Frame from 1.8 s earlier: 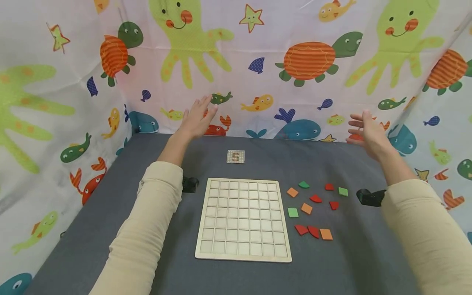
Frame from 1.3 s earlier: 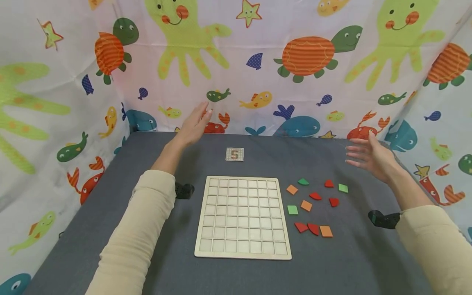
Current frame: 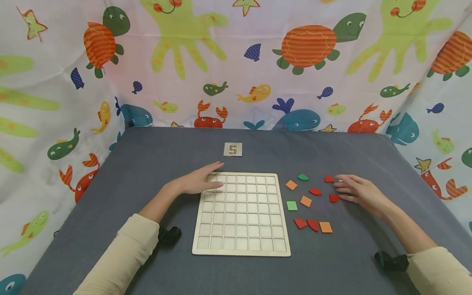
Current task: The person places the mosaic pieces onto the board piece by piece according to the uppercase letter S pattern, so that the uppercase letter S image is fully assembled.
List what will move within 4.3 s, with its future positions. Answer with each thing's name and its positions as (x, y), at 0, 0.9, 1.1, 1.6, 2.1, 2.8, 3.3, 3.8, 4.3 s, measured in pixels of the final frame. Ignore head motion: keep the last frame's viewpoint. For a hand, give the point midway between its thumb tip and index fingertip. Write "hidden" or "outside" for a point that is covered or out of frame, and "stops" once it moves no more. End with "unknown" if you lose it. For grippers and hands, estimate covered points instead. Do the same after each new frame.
red quarter-circle tile: (334, 198) (332, 198) (333, 198) (335, 196) (328, 193) (311, 182) (297, 179) (281, 177) (268, 180)
left hand: (225, 173) (219, 181) unknown
right hand: (339, 177) (332, 194) (331, 195) (330, 196) (327, 188) (310, 180) (296, 179) (282, 177) (270, 180)

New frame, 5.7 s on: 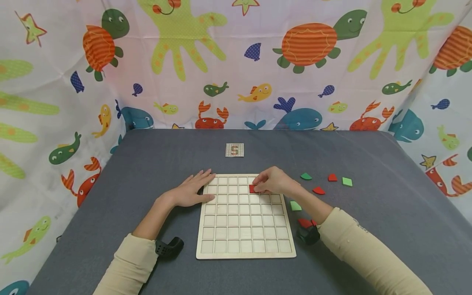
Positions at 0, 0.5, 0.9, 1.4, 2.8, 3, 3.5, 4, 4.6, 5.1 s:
orange square tile: (309, 201) (309, 201) (309, 201) (309, 201) (309, 201) (309, 201) (309, 201) (308, 200) (310, 198) (304, 187)
right hand: (256, 187) (255, 186) (254, 183) (263, 172) (304, 178) (306, 183) (306, 194) (306, 198) (306, 197) (302, 185)

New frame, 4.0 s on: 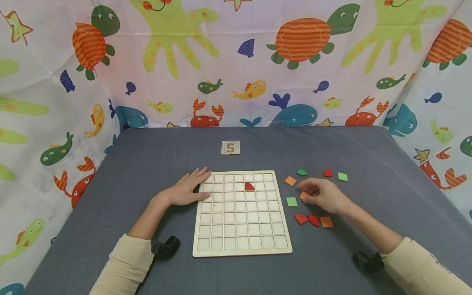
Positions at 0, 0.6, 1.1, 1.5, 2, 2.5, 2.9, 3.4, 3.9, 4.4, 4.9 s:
orange square tile: (304, 196) (305, 194) (300, 184) (285, 180) (274, 179) (262, 179) (251, 179) (241, 183) (238, 186) stops
right hand: (301, 194) (302, 193) (297, 181) (283, 178) (271, 176) (260, 176) (249, 177) (239, 181) stops

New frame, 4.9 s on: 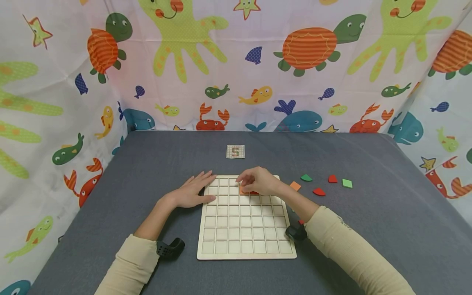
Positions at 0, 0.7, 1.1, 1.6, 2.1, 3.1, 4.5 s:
right hand: (242, 186) (259, 165) (276, 163) (292, 171) (301, 183) (309, 212) (312, 222)

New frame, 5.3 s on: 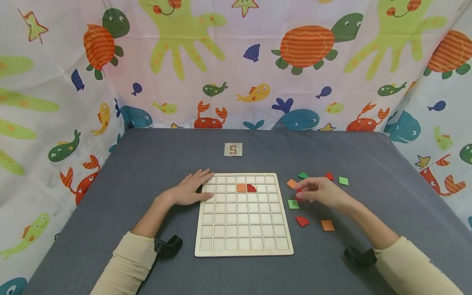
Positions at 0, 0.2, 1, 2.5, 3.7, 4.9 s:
red quarter-circle tile: (299, 196) (291, 193) (266, 180) (232, 184) (231, 190) (231, 188)
right hand: (296, 193) (290, 191) (265, 181) (232, 184) (226, 185) (239, 163)

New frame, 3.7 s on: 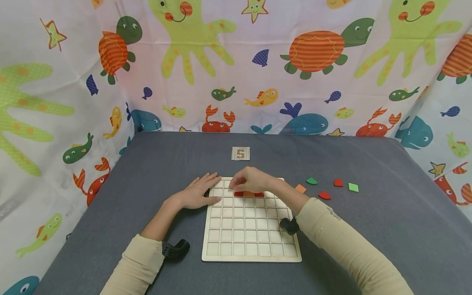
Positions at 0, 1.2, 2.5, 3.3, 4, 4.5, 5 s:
right hand: (234, 189) (246, 166) (287, 176) (296, 196) (298, 209) stops

